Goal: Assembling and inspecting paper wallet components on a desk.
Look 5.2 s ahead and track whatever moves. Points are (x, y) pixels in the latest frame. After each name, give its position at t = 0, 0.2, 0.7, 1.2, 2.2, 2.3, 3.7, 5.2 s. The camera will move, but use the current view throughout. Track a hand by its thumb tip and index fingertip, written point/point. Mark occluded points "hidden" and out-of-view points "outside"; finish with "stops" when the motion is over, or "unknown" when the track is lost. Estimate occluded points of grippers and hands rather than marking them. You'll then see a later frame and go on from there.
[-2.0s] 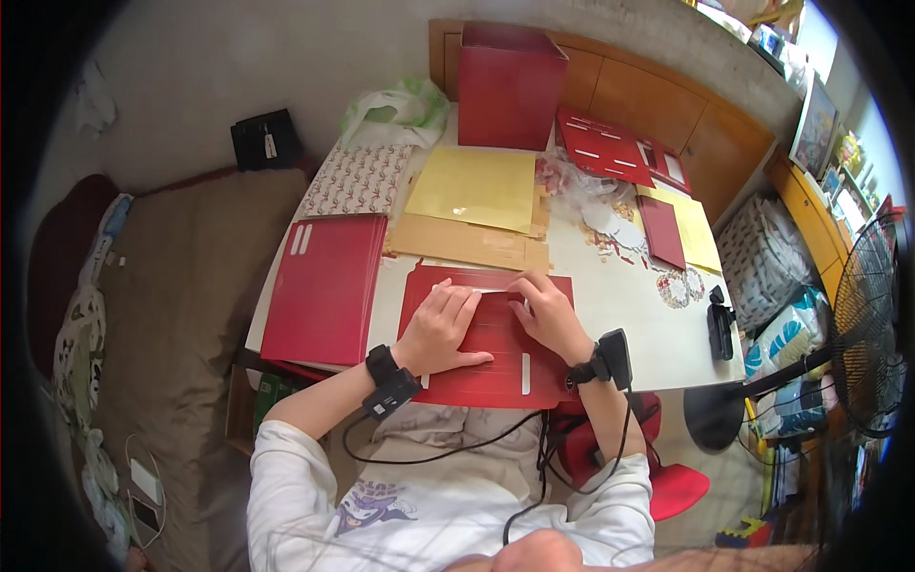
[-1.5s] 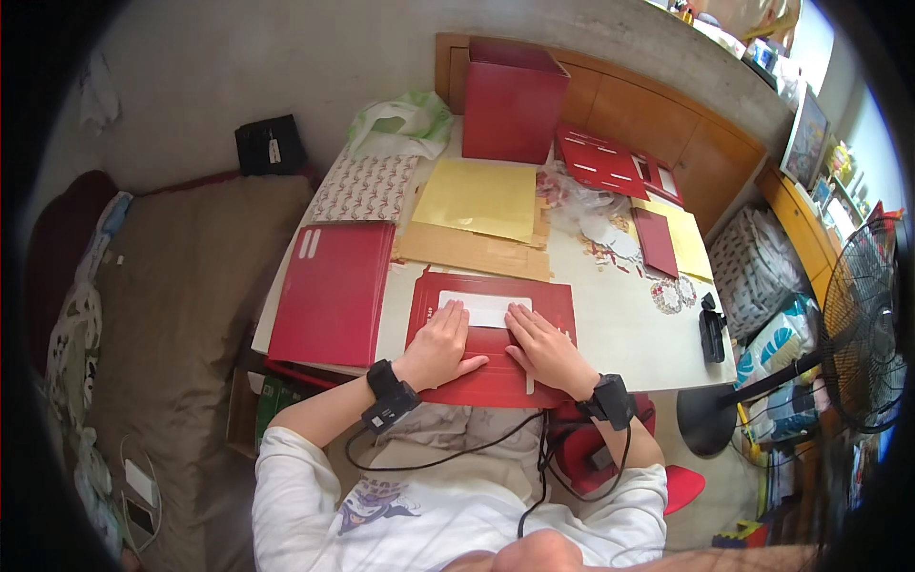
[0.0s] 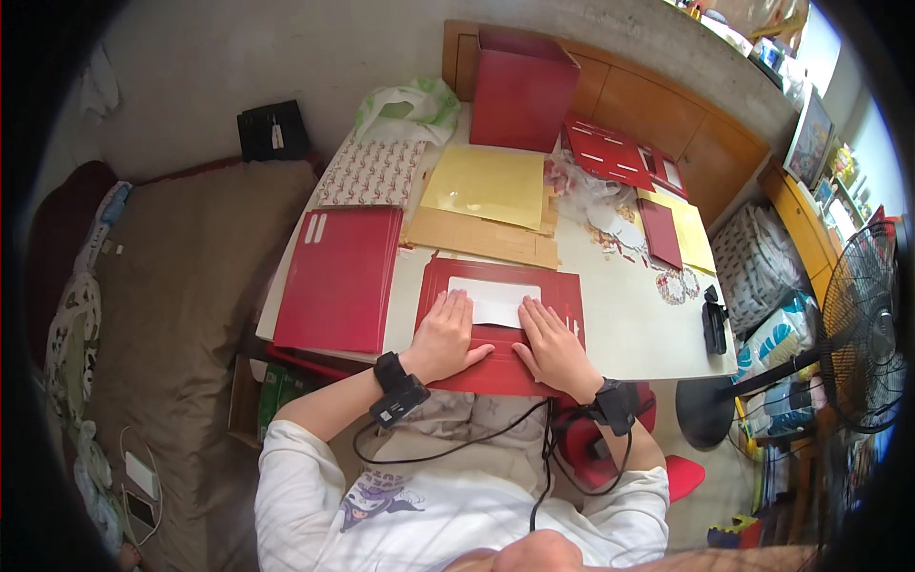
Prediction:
red cardboard wallet package: (497, 327) (498, 327) (497, 324) (496, 327) (485, 335) (485, 335) (511, 341) (497, 335)
left hand: (487, 348)/(470, 302) (488, 345)/(462, 298) (491, 342)/(492, 303) (486, 354)/(487, 327) (459, 286)/(468, 263) (463, 283)/(471, 261) (513, 365)/(509, 297) (509, 362)/(501, 324)
right hand: (517, 344)/(524, 310) (517, 341)/(525, 307) (517, 320)/(515, 299) (517, 346)/(515, 324) (554, 353)/(547, 362) (559, 345)/(552, 352) (549, 313)/(548, 293) (532, 343)/(528, 322)

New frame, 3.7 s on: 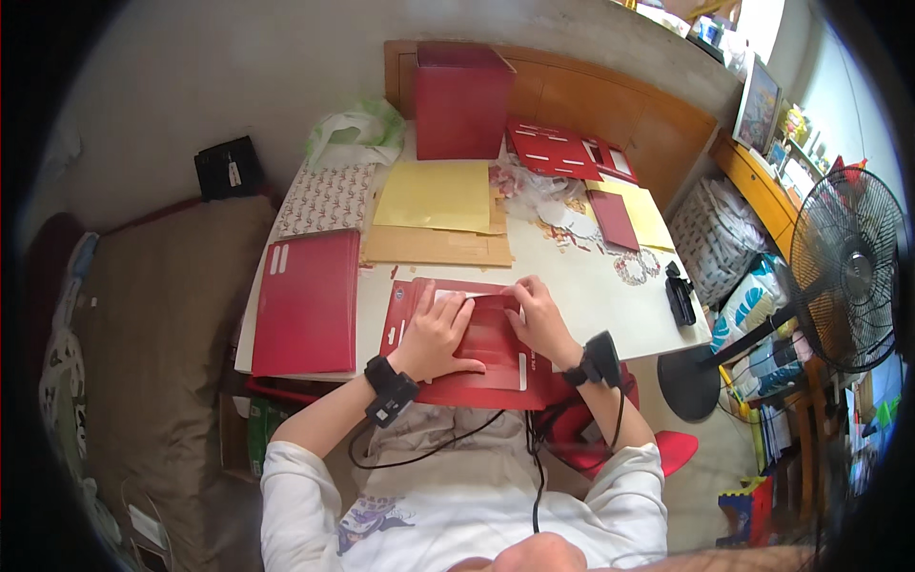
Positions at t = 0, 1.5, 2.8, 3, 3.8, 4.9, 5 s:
red cardboard wallet package: (479, 343) (465, 340) (463, 340) (462, 341) (467, 339) (475, 315) (475, 314)
left hand: (485, 366)/(471, 301) (481, 364)/(468, 328) (470, 350)/(470, 323) (477, 371)/(478, 359) (490, 401)/(507, 381) (500, 374)/(508, 345) (500, 374)/(508, 345)
right hand: (513, 311)/(509, 291) (500, 342)/(494, 322) (506, 346)/(504, 336) (509, 303)/(513, 299) (559, 367)/(563, 353) (525, 372)/(531, 360) (527, 369)/(530, 357)

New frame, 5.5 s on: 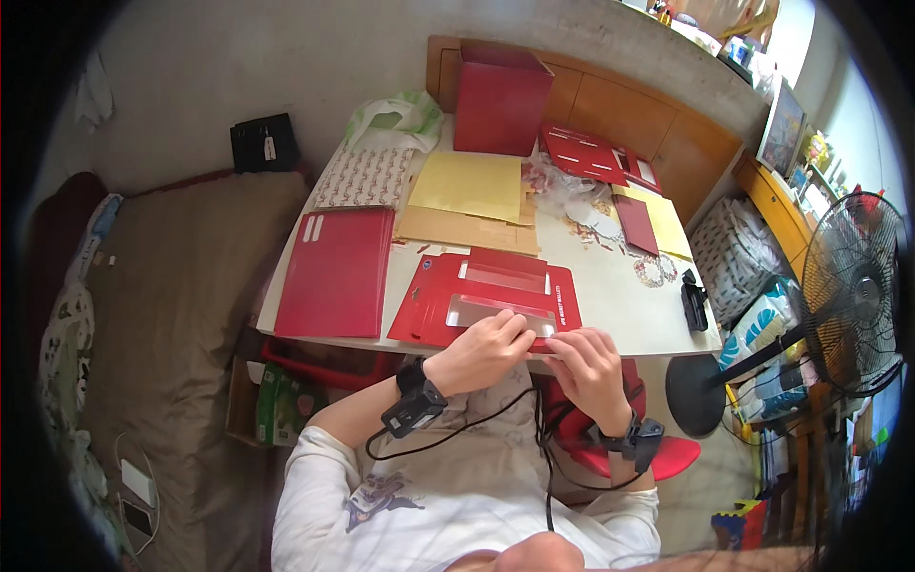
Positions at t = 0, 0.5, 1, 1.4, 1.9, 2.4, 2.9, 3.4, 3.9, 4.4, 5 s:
red cardboard wallet package: (486, 303) (489, 305) (495, 306) (498, 307) (505, 307) (504, 307) (503, 310) (503, 305) (457, 176) (517, 218) (493, 286)
left hand: (526, 357)/(524, 339) (478, 359)/(487, 332) (484, 362)/(489, 339) (486, 360)/(493, 340) (474, 360)/(478, 340) (469, 355)/(475, 345) (464, 359)/(472, 348) (449, 342)/(461, 330) (390, 249)/(391, 264) (466, 309)/(465, 307) (507, 321)/(527, 287)
right hand: (549, 361)/(558, 344) (545, 360)/(545, 338) (517, 367)/(519, 340) (517, 364)/(519, 339) (524, 363)/(523, 347) (530, 363)/(526, 348) (526, 369)/(522, 352) (576, 353)/(573, 339) (566, 320)/(558, 316) (598, 283)/(594, 262) (530, 332)/(528, 321)

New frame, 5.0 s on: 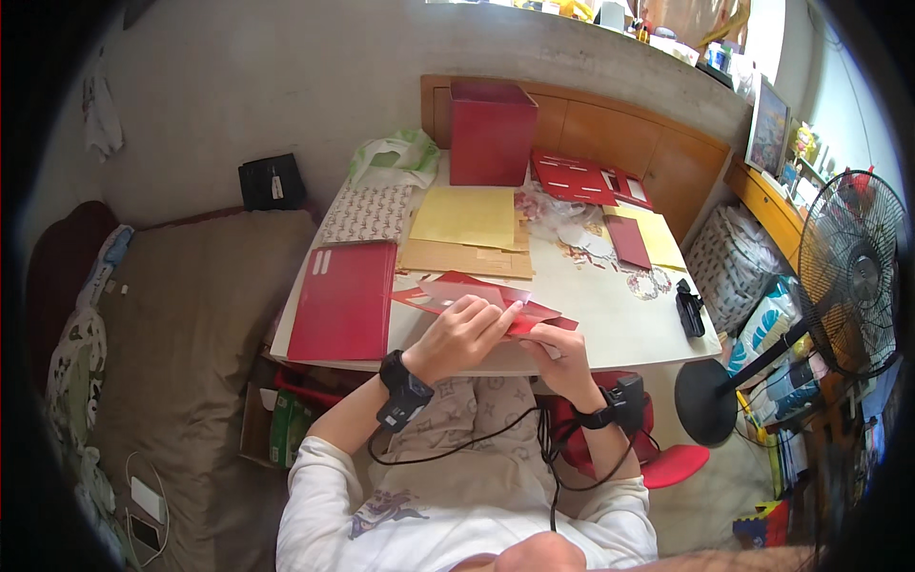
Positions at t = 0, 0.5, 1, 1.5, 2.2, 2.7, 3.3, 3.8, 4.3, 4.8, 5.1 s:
red cardboard wallet package: (486, 306) (484, 309) (463, 311) (467, 311) (466, 304) (483, 324) (492, 307) (495, 261) (505, 268) (504, 279) (499, 280)
left hand: (501, 337)/(516, 304) (499, 339)/(513, 301) (492, 342)/(495, 329) (508, 335)/(511, 308) (495, 339)/(503, 317) (462, 350)/(469, 334) (451, 317)/(460, 300) (444, 238)/(411, 207) (450, 224)/(434, 197) (431, 233)/(419, 212) (432, 237)/(424, 227)
right hand: (524, 346)/(520, 336) (529, 351)/(528, 348) (530, 353)/(540, 342) (533, 347)/(536, 338) (540, 344)/(535, 332) (559, 361)/(554, 352) (567, 340)/(563, 322) (557, 291)/(572, 268) (580, 258)/(607, 229) (587, 273)/(591, 248) (583, 270)/(585, 260)

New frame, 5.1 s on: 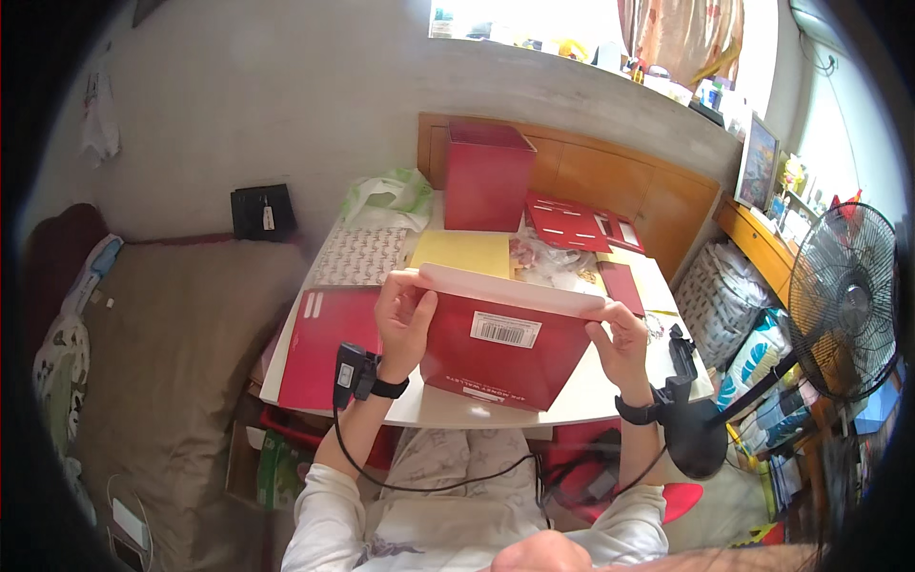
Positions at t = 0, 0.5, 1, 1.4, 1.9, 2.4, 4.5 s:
red cardboard wallet package: (500, 339) (502, 341) (490, 357) (503, 357) (499, 345) (512, 351) (505, 340)
left hand: (433, 294)/(426, 283) (434, 287)/(424, 271) (468, 292)/(469, 285) (479, 286)/(483, 285) (478, 307)/(479, 293) (476, 328)/(484, 318) (461, 296)/(466, 288)
right hand: (583, 327)/(586, 317) (582, 293)/(596, 258) (550, 307)/(558, 297) (533, 302)/(535, 296) (564, 302)/(572, 305) (571, 327)/(569, 319) (568, 306)/(563, 295)

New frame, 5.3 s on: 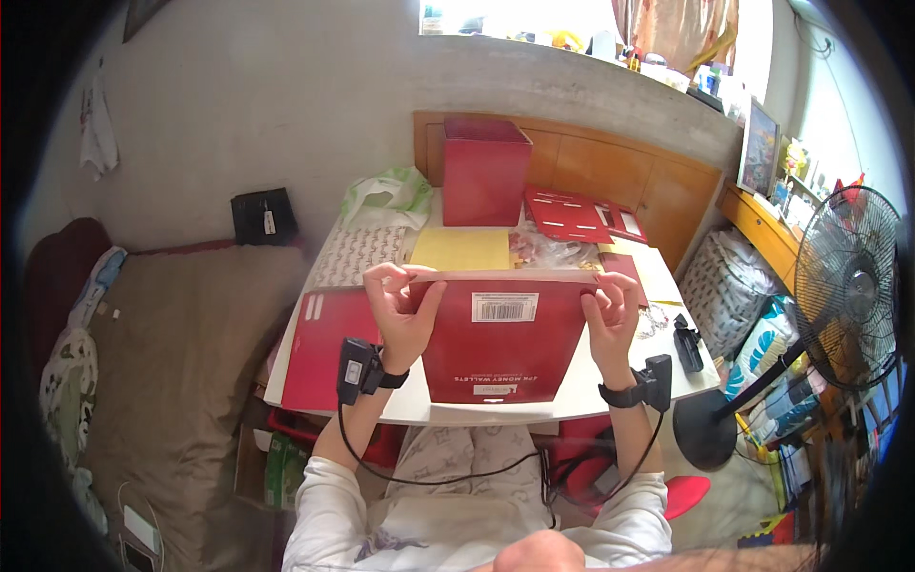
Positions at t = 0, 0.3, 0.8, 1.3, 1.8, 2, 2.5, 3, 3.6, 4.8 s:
red cardboard wallet package: (502, 335) (499, 336) (496, 340) (498, 344) (496, 348) (497, 347) (496, 343) (495, 343) (502, 346) (500, 363)
left hand: (440, 286)/(414, 266) (439, 285)/(414, 279) (437, 298)/(412, 289) (440, 307)/(446, 292) (426, 316)/(443, 306) (429, 317)/(448, 307) (440, 299)/(446, 276) (441, 288)/(439, 285) (434, 307)/(427, 305) (424, 321)/(433, 327)
right hand: (582, 300)/(602, 278) (583, 302)/(594, 287) (575, 306)/(582, 279) (573, 313)/(571, 292) (576, 324)/(568, 308) (580, 322)/(565, 306) (571, 307)/(565, 280) (578, 292)/(566, 283) (581, 320)/(584, 299) (570, 340)/(567, 337)

